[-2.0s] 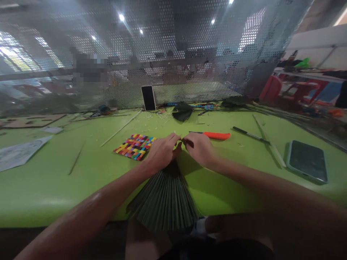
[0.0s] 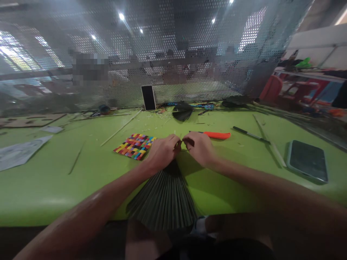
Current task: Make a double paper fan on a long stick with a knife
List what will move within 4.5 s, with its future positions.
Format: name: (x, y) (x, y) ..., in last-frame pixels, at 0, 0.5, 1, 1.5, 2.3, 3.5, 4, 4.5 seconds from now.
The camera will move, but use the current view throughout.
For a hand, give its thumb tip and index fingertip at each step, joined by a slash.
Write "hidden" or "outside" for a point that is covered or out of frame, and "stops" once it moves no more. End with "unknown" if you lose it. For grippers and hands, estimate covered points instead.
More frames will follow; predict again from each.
dark pleated fan with short pale handle: (164, 196) (164, 196) (164, 197) (164, 196) (164, 197) (168, 193) (169, 192) (178, 183)
small curled binding strip: hidden hidden hidden hidden (182, 145) (217, 159) hidden hidden
left hand: (178, 143)/(178, 145) (177, 145)/(176, 149) (178, 143)/(178, 146) (177, 144)/(177, 147) (178, 147)/(177, 148) (174, 138)/(179, 137) (166, 157)/(170, 154) (157, 193)/(166, 182)
right hand: (187, 142)/(184, 145) (184, 146)/(186, 149) (187, 142)/(186, 146) (185, 145)/(186, 150) (186, 146)/(188, 150) (219, 151)/(216, 151) unknown

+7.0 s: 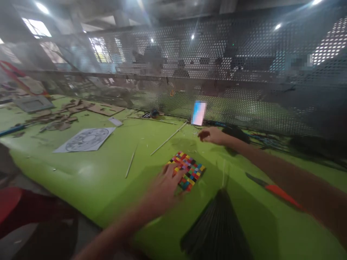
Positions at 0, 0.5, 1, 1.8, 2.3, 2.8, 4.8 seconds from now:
dark pleated fan with short pale handle: (218, 227) (206, 234) (311, 145) (284, 149) (301, 143) hidden (313, 165)
multicolored woven square: (186, 170) (188, 165) (179, 170) (156, 181) (149, 181) (153, 184) (142, 198)
round dark fan on long stick: (236, 136) (236, 136) (236, 136) (236, 136) (236, 136) (236, 136) (246, 115)
left hand: (186, 191)/(187, 173) (186, 173)/(184, 149) unknown
right hand: (206, 140)/(199, 137) (239, 193)/(231, 197) outside (326, 169)/(319, 171) (324, 158)/(320, 156) unknown

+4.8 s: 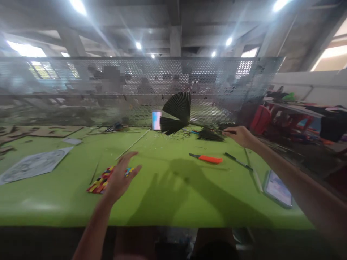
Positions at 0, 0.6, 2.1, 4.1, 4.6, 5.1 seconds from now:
round dark fan on long stick: (177, 114) (170, 118) (200, 84) hidden (182, 141) (174, 141)
thin dark strip: hidden hidden (178, 115) (124, 161) (153, 143) (156, 155)
left hand: (138, 163)/(135, 152) (159, 134)/(154, 126) (181, 121)/(172, 126) (144, 148)/(126, 157) (157, 144)/(153, 149) (162, 155)/(161, 156)
right hand: (221, 134)/(220, 135) (212, 137)/(211, 139) (257, 136)/(251, 133) unknown

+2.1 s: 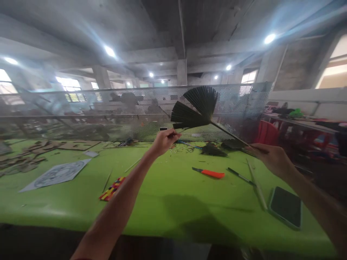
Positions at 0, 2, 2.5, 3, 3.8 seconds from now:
round dark fan on long stick: (196, 108) hidden (183, 154) (177, 155) (177, 155)
orange utility knife: (210, 173) (210, 173) (210, 173) (210, 173) (187, 175)
thin dark strip: (179, 131) (137, 165) (159, 155) (160, 168) (150, 182)
left hand: (181, 136)/(175, 141) (152, 155)/(138, 164) (162, 156)/(158, 161) (166, 168)/(165, 170) (164, 180)/(165, 181)

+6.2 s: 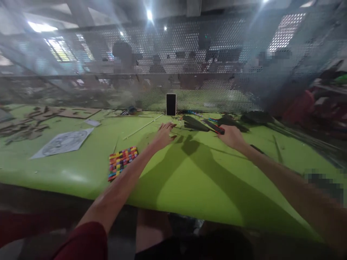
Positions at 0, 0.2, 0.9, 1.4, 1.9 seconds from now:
orange utility knife: (219, 129) (219, 128) (202, 143) (200, 150) (201, 151)
thin dark stick: (163, 134) (161, 135) (161, 150) (168, 153) (168, 154)
left hand: (175, 136)/(175, 129) (176, 133)/(176, 132) (170, 148)/(170, 150) (170, 151)/(171, 152) (170, 152)/(171, 152)
right hand: (218, 134)/(219, 133) (219, 134)/(220, 131) (201, 143)/(200, 138) (204, 152)/(196, 145) (204, 154)/(195, 147)

